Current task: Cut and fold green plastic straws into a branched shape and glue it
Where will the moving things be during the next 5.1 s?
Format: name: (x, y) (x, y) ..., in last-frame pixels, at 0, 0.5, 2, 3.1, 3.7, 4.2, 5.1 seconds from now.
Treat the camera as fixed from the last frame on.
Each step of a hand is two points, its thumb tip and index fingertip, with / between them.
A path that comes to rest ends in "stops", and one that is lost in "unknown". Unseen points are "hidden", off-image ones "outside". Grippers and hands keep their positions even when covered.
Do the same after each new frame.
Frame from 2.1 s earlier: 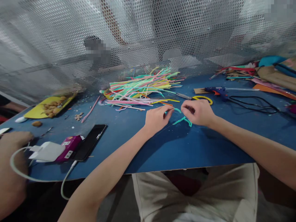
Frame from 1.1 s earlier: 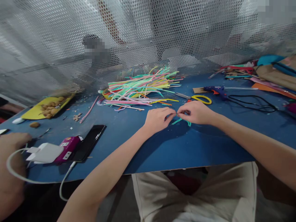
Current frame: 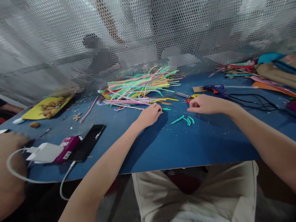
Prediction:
short green straw piece: (164, 109) (175, 111) (176, 113) (175, 105) (176, 109) stops
left hand: (161, 111)/(161, 112) (172, 113)/(172, 110) (174, 115)/(172, 116) (172, 109)/(173, 105) (169, 109)/(173, 109) (172, 108)/(172, 113) (170, 107)/(172, 109)
right hand: (189, 112)/(197, 113) (178, 114)/(177, 112) (179, 113)/(177, 111) (181, 108)/(181, 107) (177, 111)/(176, 113) (176, 113)/(178, 115) (178, 110)/(177, 111)

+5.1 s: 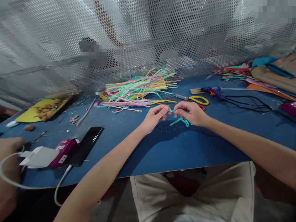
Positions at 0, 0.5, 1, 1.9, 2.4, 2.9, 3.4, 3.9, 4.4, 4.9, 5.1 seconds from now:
short green straw piece: (172, 111) (173, 115) (176, 116) (191, 130) (190, 121) (190, 121) (190, 121) hidden hidden hidden hidden
short green straw piece: hidden hidden hidden (164, 111) (165, 112) (174, 111) (173, 111) (172, 112) (172, 111) (174, 114) (174, 116)
left hand: (168, 109)/(170, 111) (170, 113)/(169, 116) (170, 114)/(168, 117) (164, 113)/(165, 111) (163, 112)/(162, 112) (171, 113)/(172, 112) (170, 114)/(172, 112) (170, 115)/(169, 116) (171, 115)/(169, 117) (172, 118)/(170, 119) (173, 120)/(170, 122)
right hand: (176, 112)/(175, 113) (177, 114)/(176, 115) (180, 108)/(178, 113) (192, 127)/(191, 128) (184, 105)/(184, 105) (176, 113)/(173, 110) (176, 113)/(174, 111) (177, 114)/(173, 111) (177, 114)/(176, 112) (177, 113)/(176, 112) (177, 116)/(176, 115)

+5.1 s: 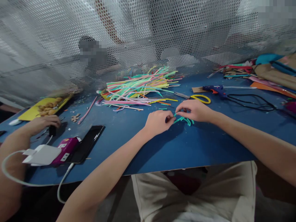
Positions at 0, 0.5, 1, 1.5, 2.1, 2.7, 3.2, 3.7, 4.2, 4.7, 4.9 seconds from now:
thin wire stem with green tip: (177, 121) (177, 121) (169, 100) (170, 99) (179, 99) (177, 98) (176, 97) (176, 98) (167, 114) hidden hidden
short green straw piece: (175, 115) (177, 114) (180, 107) (178, 106) (182, 100) (181, 100) (180, 101) (179, 103) (177, 102) (174, 111) (174, 112)
left hand: (174, 119)/(171, 120) (178, 124)/(173, 122) (167, 105)/(166, 107) (174, 107)/(171, 103) (175, 107)/(174, 104) (177, 107)/(176, 110) (176, 106)/(175, 109) (176, 107)/(174, 110) (161, 118)/(161, 116) (173, 113)/(173, 112) (173, 113)/(172, 113)
right hand: (178, 115)/(177, 114) (178, 115)/(178, 114) (180, 106)/(182, 107) (177, 105)/(184, 107) (177, 104)/(185, 107) (178, 104)/(182, 106) (177, 105)/(178, 105) (179, 107)/(177, 102) (181, 103)/(179, 102) (177, 115)/(176, 113) (178, 114)/(176, 113)

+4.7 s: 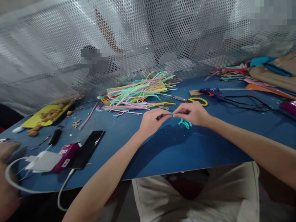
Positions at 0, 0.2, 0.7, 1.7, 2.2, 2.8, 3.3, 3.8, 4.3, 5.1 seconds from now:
short green straw piece: (172, 114) (172, 115) (173, 117) (174, 119) (178, 119) hidden hidden hidden hidden hidden
left hand: (171, 117)/(171, 116) (170, 117)/(170, 116) (169, 117)/(168, 118) (173, 122)/(169, 114) (163, 111)/(162, 111) (159, 112)/(159, 112) (169, 114)/(169, 112) (171, 116)/(170, 114) (171, 117)/(171, 117) (169, 115)/(169, 114)
right hand: (174, 118)/(174, 116) (175, 117)/(173, 116) (179, 114)/(178, 115) (177, 115)/(176, 118) (182, 116)/(181, 117) (179, 116)/(175, 117) (175, 114)/(173, 112) (175, 114)/(175, 113) (176, 116)/(176, 115) (176, 111)/(176, 111)

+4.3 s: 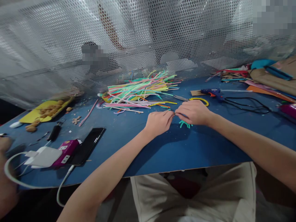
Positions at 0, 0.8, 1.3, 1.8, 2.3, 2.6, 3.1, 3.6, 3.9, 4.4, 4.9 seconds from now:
short green straw piece: (175, 113) (174, 111) (172, 110) (172, 110) (183, 116) (183, 120) hidden hidden hidden hidden hidden
short green straw piece: hidden hidden hidden hidden hidden hidden (168, 110) (175, 110) stops
left hand: (172, 116)/(172, 116) (170, 114)/(171, 113) (169, 113)/(169, 113) (170, 114)/(168, 117) (161, 109)/(161, 109) (160, 111)/(163, 106) (165, 111)/(164, 111) (172, 112)/(171, 110) (174, 115)/(172, 113) (173, 114)/(174, 113) (173, 114)/(174, 111)
right hand: (177, 115)/(177, 114) (177, 110)/(177, 110) (177, 112)/(175, 106) (177, 111)/(177, 111) (187, 114)/(187, 115) (186, 113)/(188, 115) (183, 115)/(185, 116) (178, 111)/(176, 107) (178, 112)/(178, 112) stops

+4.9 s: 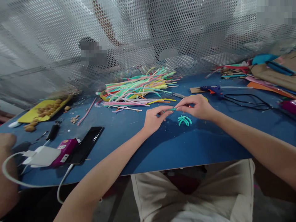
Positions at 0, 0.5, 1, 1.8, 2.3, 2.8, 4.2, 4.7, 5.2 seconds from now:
blue hot glue gun: (213, 89) (213, 89) (213, 89) (212, 89) (211, 89) (209, 79) (185, 103) (191, 106) (194, 106)
thin wire stem with green tip: (167, 110) (167, 110) (167, 110) (169, 110) (147, 87) (166, 101) (157, 103) (157, 102) (151, 101)
short green straw piece: (174, 109) (177, 113) (178, 114) hidden hidden hidden hidden hidden hidden
left hand: (171, 112)/(172, 109) (174, 116)/(174, 116) (173, 116)/(173, 117) (164, 114)/(163, 113) (150, 92)/(151, 92) (167, 107)/(167, 110) (167, 111)/(167, 113) (166, 111)/(168, 113) (161, 108)/(163, 110)
right hand: (177, 110)/(175, 110) (180, 112)/(179, 113) (181, 114)/(179, 113) (193, 89)/(191, 90) (207, 91)/(220, 90) (209, 87)/(212, 85) (182, 114)/(181, 110) (185, 117)/(186, 108) (185, 113)/(188, 108)

